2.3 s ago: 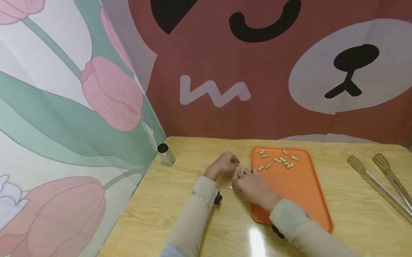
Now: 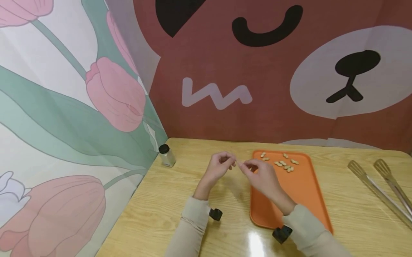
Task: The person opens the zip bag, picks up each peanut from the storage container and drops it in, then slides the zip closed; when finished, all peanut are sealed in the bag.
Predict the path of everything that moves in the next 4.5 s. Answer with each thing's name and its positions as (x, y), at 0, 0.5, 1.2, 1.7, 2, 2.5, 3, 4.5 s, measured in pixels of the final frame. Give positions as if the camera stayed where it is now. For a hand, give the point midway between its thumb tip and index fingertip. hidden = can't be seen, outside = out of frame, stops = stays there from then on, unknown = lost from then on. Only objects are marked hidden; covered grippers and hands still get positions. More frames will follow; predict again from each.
small clear zip bag: (234, 178) (236, 179) (238, 180) (237, 178) (238, 178) (242, 175) stops
left hand: (238, 159) (240, 164) (239, 167) (233, 167) (239, 164) (251, 166) stops
right hand: (241, 166) (241, 167) (244, 168) (251, 165) (252, 165) (256, 165) (258, 166) (290, 171)

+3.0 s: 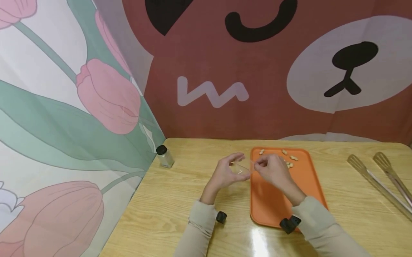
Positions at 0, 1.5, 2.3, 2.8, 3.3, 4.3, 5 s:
peanut in shell: (290, 166) (289, 165) (271, 152) (246, 156) (243, 162) hidden hidden
right hand: (257, 165) (289, 168) (272, 156) (248, 160) (247, 163) (293, 154) (296, 161)

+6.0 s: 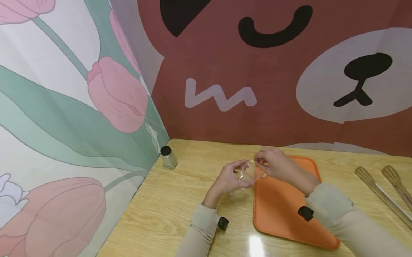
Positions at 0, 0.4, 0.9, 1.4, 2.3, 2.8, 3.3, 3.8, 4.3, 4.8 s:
peanut in shell: (291, 171) (291, 171) (291, 171) (291, 171) (292, 166) (262, 161) (250, 164) hidden hidden hidden
right hand: (257, 165) (255, 168) (256, 167) (287, 163) (294, 166) (264, 164) (254, 168) (256, 167) (274, 171) (275, 176)

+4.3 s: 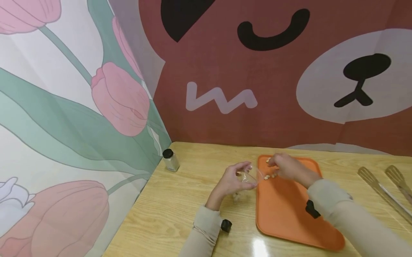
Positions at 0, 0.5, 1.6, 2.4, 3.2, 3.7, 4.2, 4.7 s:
peanut in shell: (274, 175) (274, 173) (251, 166) hidden hidden hidden hidden hidden
peanut in shell: (267, 176) (267, 176) (267, 176) (267, 176) (267, 176) (266, 169) (253, 164) hidden
right hand: (276, 172) (277, 177) (252, 169) (259, 163) (268, 177) (268, 172) (258, 166) (257, 168)

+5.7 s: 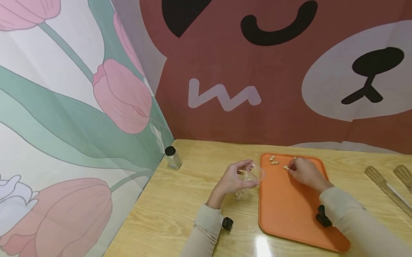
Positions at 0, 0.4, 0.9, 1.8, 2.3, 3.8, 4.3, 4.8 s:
peanut in shell: (286, 168) (286, 166) (264, 160) hidden hidden hidden hidden hidden
peanut in shell: hidden hidden hidden hidden (294, 165) (268, 157) (255, 162) hidden
right hand: (289, 171) (289, 168) (268, 164) (263, 165) (291, 154) (269, 160) (257, 164) (260, 163)

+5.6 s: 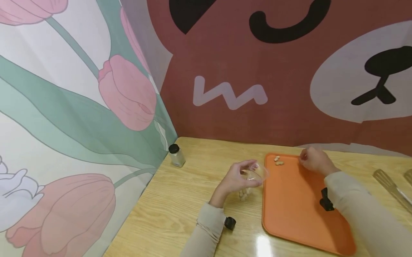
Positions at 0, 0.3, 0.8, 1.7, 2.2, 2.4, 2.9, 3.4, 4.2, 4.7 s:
peanut in shell: (301, 158) (301, 159) (300, 158) (259, 163) hidden hidden hidden hidden hidden hidden
peanut in shell: (279, 163) (279, 163) (279, 163) (279, 163) (279, 163) (279, 163) (279, 163) (279, 162) (268, 157) (259, 165)
right hand: (302, 160) (303, 160) (302, 158) (264, 165) (264, 164) (271, 159) (282, 159) (282, 165) (272, 159) (266, 168)

